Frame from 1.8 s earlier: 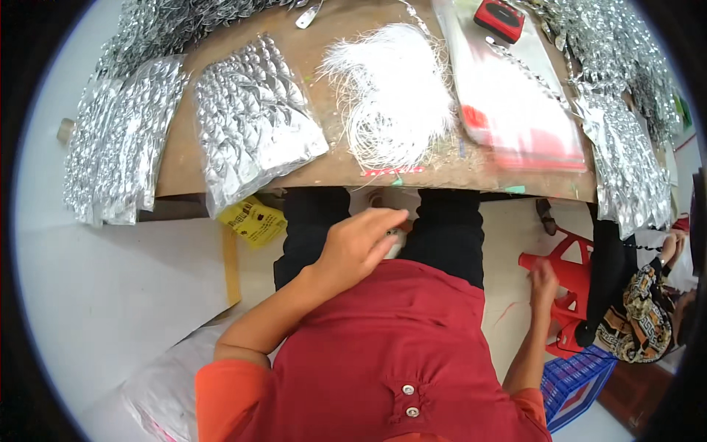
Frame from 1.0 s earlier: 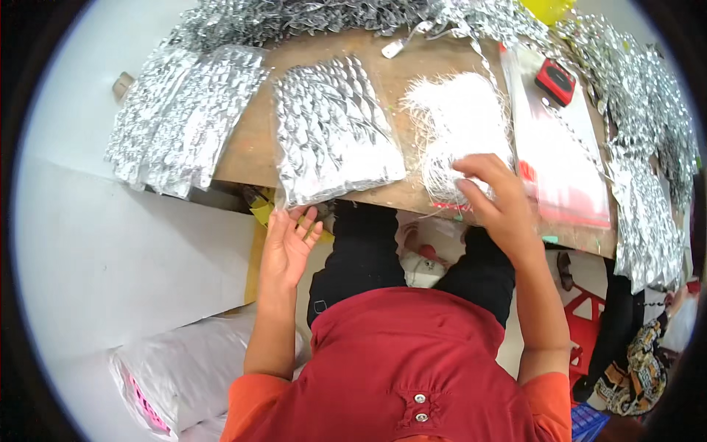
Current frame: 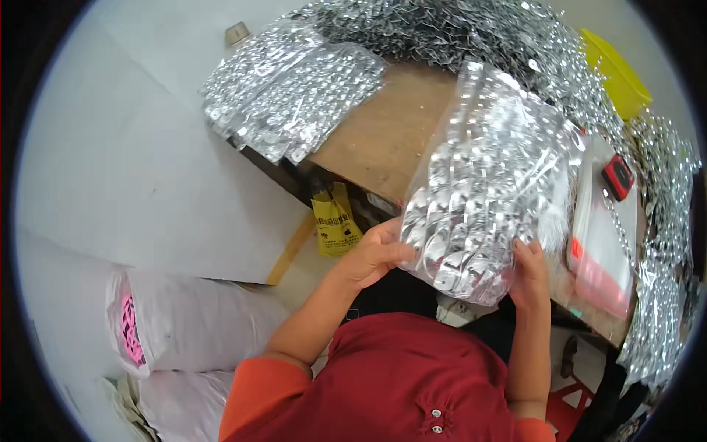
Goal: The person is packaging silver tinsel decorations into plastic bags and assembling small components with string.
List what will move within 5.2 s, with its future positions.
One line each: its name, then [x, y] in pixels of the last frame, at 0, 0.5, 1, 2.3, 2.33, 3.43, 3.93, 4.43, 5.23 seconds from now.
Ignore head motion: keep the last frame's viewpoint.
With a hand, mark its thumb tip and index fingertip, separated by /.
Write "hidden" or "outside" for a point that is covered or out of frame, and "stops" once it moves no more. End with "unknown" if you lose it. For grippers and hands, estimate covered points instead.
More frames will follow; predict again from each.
clear bag of silver spiral strips: [486, 188] [490, 187] [380, 109] [306, 84] [308, 86] [314, 81] [303, 79] [307, 95] [303, 96]
clear bag of silver spiral strips: [323, 102] [323, 102] hidden hidden hidden [318, 140] [337, 115] [329, 138] [329, 138]
left hand: [413, 243]/[426, 216] [433, 233]/[435, 206] [312, 166]/[319, 151] [337, 115]/[350, 83] [335, 113]/[348, 81] [342, 104]/[348, 72] [327, 98]/[326, 74] [332, 103]/[323, 73] [248, 135]/[238, 137]
right hand: [515, 242]/[511, 217] [508, 243]/[512, 216] [489, 259]/[482, 229] [449, 292]/[439, 287] [444, 287]/[435, 281] [317, 148]/[322, 149] [337, 148]/[343, 150] [350, 149]/[357, 140] [342, 87]/[374, 84]

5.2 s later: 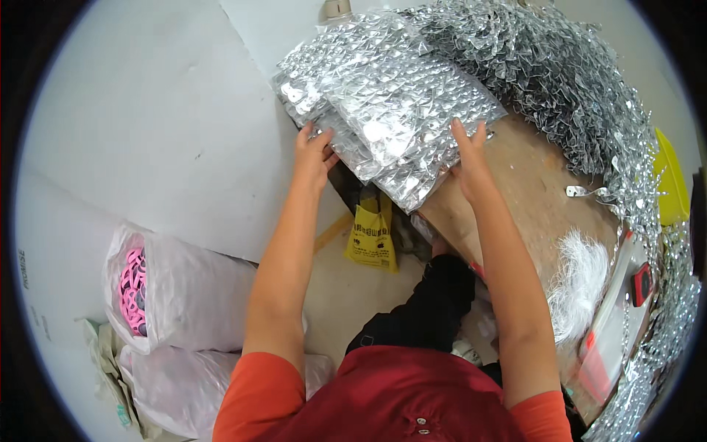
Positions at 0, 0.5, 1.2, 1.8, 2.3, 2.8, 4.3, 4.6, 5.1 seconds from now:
clear bag of silver spiral strips: [407, 113] [394, 111] [407, 122] [457, 134] [467, 144] stops
twisted silver strip: hidden hidden hidden hidden hidden hidden [496, 335] [479, 331] [534, 330]
short white string: hidden hidden hidden hidden hidden hidden hidden [533, 325] [567, 372]
left hand: [330, 130]/[313, 125] [348, 155]/[339, 141] [397, 119]/[388, 95] [486, 154]/[502, 131] [586, 200]/[588, 179] [569, 162]/[567, 157] [509, 333]/[506, 336] [517, 310]/[516, 313] [544, 325]/[542, 328]
right hand: [452, 122]/[474, 125] [411, 134]/[458, 111] [424, 165]/[457, 129] [470, 355]/[468, 341] [472, 352]/[473, 341] [481, 341]/[483, 330] [560, 365]/[563, 360] [526, 343]/[531, 338] [565, 370]/[571, 369]

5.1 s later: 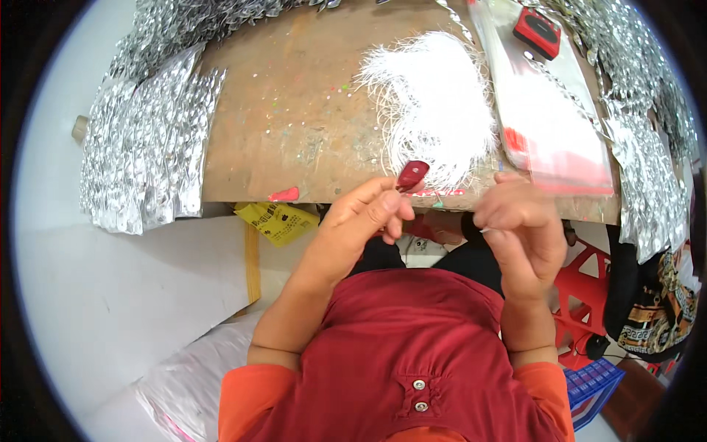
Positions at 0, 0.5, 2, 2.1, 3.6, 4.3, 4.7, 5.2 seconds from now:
twisted silver strip: [393, 204] [423, 205] [440, 211] [442, 211] [379, 231] [341, 260] [342, 254] [336, 253]
short white string: [484, 229] [450, 199] [446, 212] [447, 210] [445, 201] [445, 219] [439, 216] [449, 212]
left hand: [392, 193]/[414, 188] [424, 209]/[436, 194] [434, 208]/[435, 209] [429, 206]/[430, 209] [402, 229]/[413, 215] [432, 229]/[437, 219] [422, 223]/[426, 223] [419, 227]/[422, 225]
right hand: [478, 227]/[485, 221] [463, 210]/[471, 188] [466, 214]/[465, 198] [461, 214]/[456, 198] [490, 176]/[481, 179] [460, 207]/[452, 209] [460, 204]/[449, 201] [477, 199]/[469, 185]

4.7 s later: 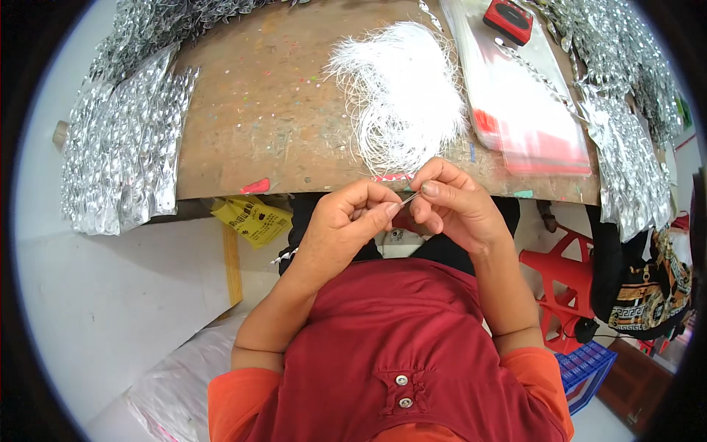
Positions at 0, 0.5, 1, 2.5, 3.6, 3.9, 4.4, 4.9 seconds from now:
twisted silver strip: [312, 243] [307, 242] [315, 237] [314, 235] [315, 243] [313, 243] [282, 163] [264, 106]
twisted silver strip: [432, 17] [432, 17] [432, 17] [432, 17] [432, 17] [432, 17] [432, 17] [419, 4]
short white string: [409, 199] [417, 195] [407, 203] [400, 197] [416, 214] [433, 205] [403, 226] hidden
left hand: [392, 207]/[397, 207] [389, 212]/[392, 210] [398, 211]/[398, 209] [397, 202]/[399, 199] [408, 210]/[411, 208] [411, 217]/[415, 211] [390, 222]/[400, 212] [250, 156]/[255, 143]
right hand: [429, 185]/[418, 183] [447, 180]/[438, 166] [420, 207]/[416, 197] [415, 199]/[415, 191] [426, 204]/[430, 201] [459, 188]/[453, 186] [427, 205]/[427, 206] [451, 48]/[446, 36]

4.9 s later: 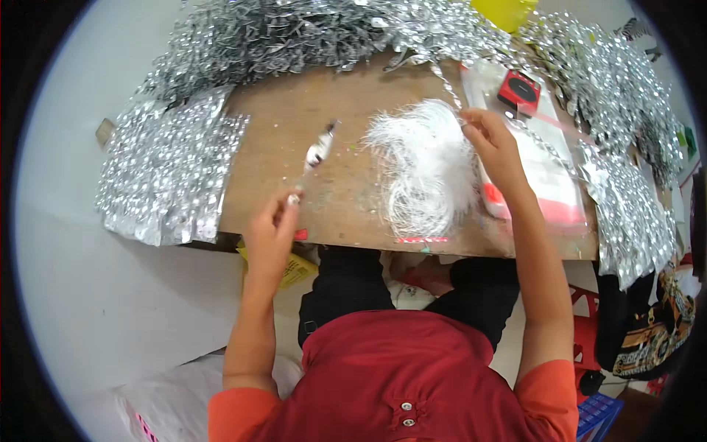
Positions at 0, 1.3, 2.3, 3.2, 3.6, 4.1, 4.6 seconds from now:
twisted silver strip: [312, 164] [259, 183] stops
twisted silver strip: [447, 86] [315, 266] [363, 307] [359, 308] [373, 278] [407, 264] [408, 261]
short white string: hidden hidden [426, 268] [411, 277] [414, 275] [432, 255] [431, 256]
left hand: [298, 206]/[303, 195] [292, 185]/[302, 172] [412, 257]/[417, 255] [413, 268]/[414, 270] [408, 275]/[407, 274] [410, 263]/[429, 256] [411, 262]/[428, 252]
right hand: [471, 130]/[468, 118] [451, 280]/[449, 272] [430, 270]/[436, 266] [421, 281]/[422, 278] [423, 277]/[422, 271] [448, 265]/[450, 265] [446, 265]/[448, 265]

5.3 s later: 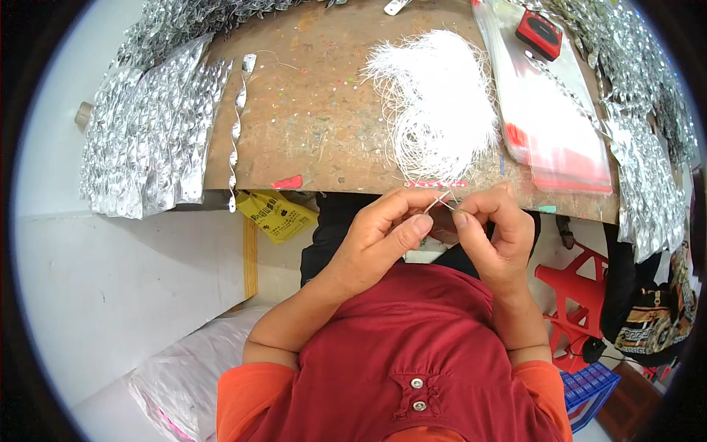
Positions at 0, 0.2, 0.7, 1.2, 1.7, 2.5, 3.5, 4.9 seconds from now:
twisted silver strip: [424, 212] [433, 218] [436, 227] [444, 221] [347, 243] [336, 250] [348, 242] [345, 241]
short white string: [449, 204] [455, 203] [449, 218] [460, 207] [433, 226] [411, 233] [431, 222] [426, 223]
left hand: [425, 219]/[442, 198] [431, 228]/[443, 199] [431, 219]/[439, 213] [453, 211]/[454, 197] [397, 247]/[400, 236] [380, 271]/[389, 251] [420, 236]/[425, 230] [422, 231]/[422, 228]
right hand: [463, 215]/[467, 215] [460, 210]/[462, 204] [455, 224]/[456, 218] [455, 217]/[451, 209] [469, 208]/[462, 214] [440, 206]/[435, 210] [444, 226]/[442, 220] [438, 222]/[440, 218]

